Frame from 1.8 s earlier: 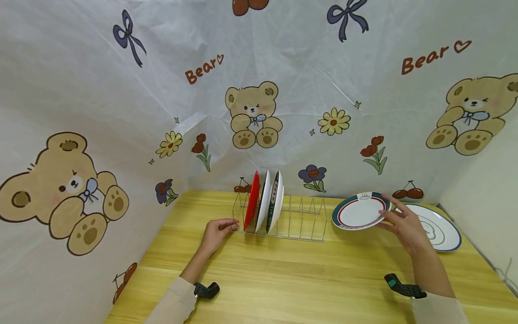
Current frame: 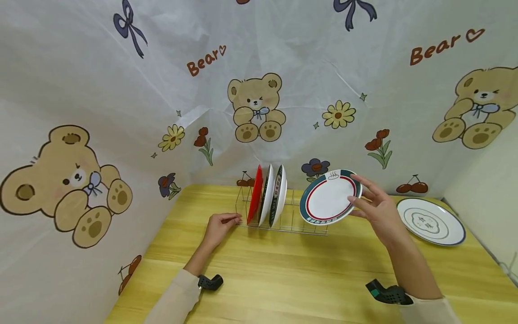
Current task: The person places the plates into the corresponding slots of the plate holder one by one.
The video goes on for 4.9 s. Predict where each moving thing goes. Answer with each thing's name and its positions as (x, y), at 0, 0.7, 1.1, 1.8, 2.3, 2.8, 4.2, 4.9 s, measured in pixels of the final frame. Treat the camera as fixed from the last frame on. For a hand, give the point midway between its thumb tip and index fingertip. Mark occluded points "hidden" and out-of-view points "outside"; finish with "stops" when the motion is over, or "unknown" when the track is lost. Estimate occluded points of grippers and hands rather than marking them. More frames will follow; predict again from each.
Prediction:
white plate with green and red rim: (331, 197) (309, 194) (299, 195) (291, 200) stops
right hand: (356, 187) (325, 182) (309, 182) (297, 185) (296, 186) (297, 187) (393, 180) (450, 199)

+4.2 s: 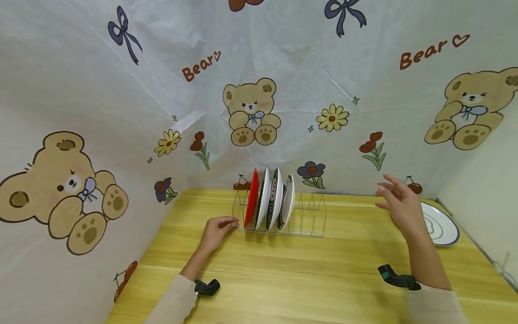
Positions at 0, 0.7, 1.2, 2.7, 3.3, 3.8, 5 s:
white plate with thin blue rim: (433, 224) (433, 224) (433, 224) hidden (404, 210) (392, 202) (366, 191)
right hand: (386, 182) (442, 200) (466, 222) unknown

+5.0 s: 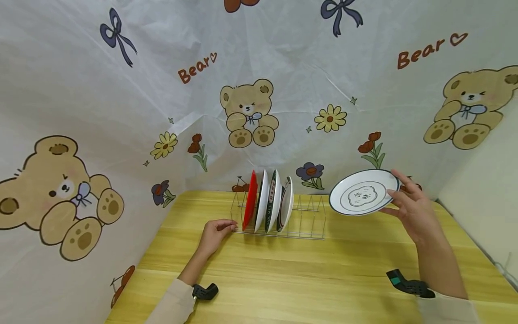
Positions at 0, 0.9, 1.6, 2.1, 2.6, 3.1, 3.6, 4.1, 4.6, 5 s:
white plate with thin blue rim: (364, 193) (327, 194) (309, 199) (302, 197) (297, 202) (297, 204) (297, 204) (297, 204) (303, 200) (303, 200)
left hand: (238, 225) (237, 225) (238, 225) (238, 225) (237, 225) (238, 225) (237, 222) (236, 221) (242, 233) (223, 202)
right hand: (395, 180) (351, 185) (325, 193) (312, 186) (302, 189) (303, 192) (323, 189) (326, 206) (329, 200) (333, 197)

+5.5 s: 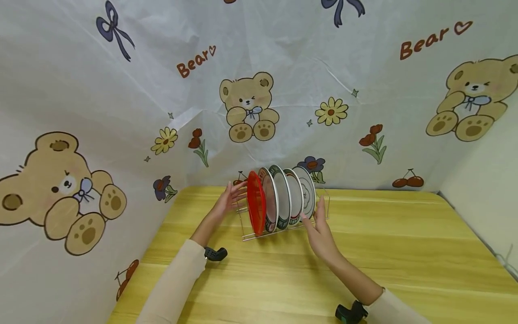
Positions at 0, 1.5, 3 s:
white plate with green and red rim: (294, 197) (296, 194) (289, 185)
white plate with thin blue rim: (304, 194) (302, 189) (290, 178)
left hand: (241, 183) (240, 198) (255, 202)
right hand: (317, 204) (328, 205) (323, 208)

